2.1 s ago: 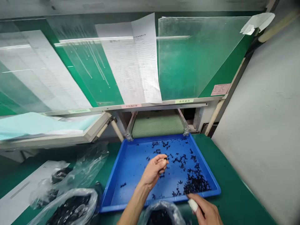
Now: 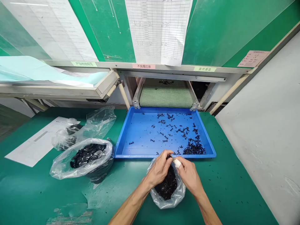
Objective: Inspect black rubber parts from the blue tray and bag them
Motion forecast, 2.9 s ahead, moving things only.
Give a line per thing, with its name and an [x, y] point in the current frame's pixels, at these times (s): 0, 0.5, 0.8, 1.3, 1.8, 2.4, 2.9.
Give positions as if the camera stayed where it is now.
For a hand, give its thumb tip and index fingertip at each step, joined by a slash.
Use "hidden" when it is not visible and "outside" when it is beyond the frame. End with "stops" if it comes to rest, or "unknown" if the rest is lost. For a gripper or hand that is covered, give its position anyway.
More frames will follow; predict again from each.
small clear bag of black rubber parts: [166, 185] [166, 185] [166, 185] [166, 185] [166, 185] [166, 181] [152, 192]
long thin pick tool: [174, 159] [185, 155] [193, 169] [196, 178] [212, 195] [212, 198] [212, 198]
handful of small black rubber parts: [169, 156] [163, 151] [164, 157] [166, 167] [157, 176] hidden hidden
left hand: [172, 160]/[175, 155] [166, 146]/[168, 143] [158, 149]/[167, 147] [157, 158]/[169, 154] [159, 165]/[161, 169] [165, 180]/[169, 167] [136, 179]/[136, 175]
right hand: [179, 163]/[173, 164] [181, 155]/[178, 154] [185, 166]/[182, 165] [195, 179]/[186, 169] [204, 185]/[198, 178] [180, 174]/[177, 161] [172, 187]/[166, 178]

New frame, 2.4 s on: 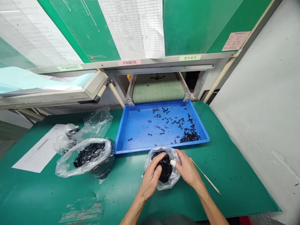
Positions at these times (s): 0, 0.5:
small clear bag of black rubber parts: [163, 168] [151, 179]
left hand: [160, 166]/[164, 155] [134, 169]/[135, 166]
right hand: [176, 161]/[173, 149] [168, 172]/[163, 165]

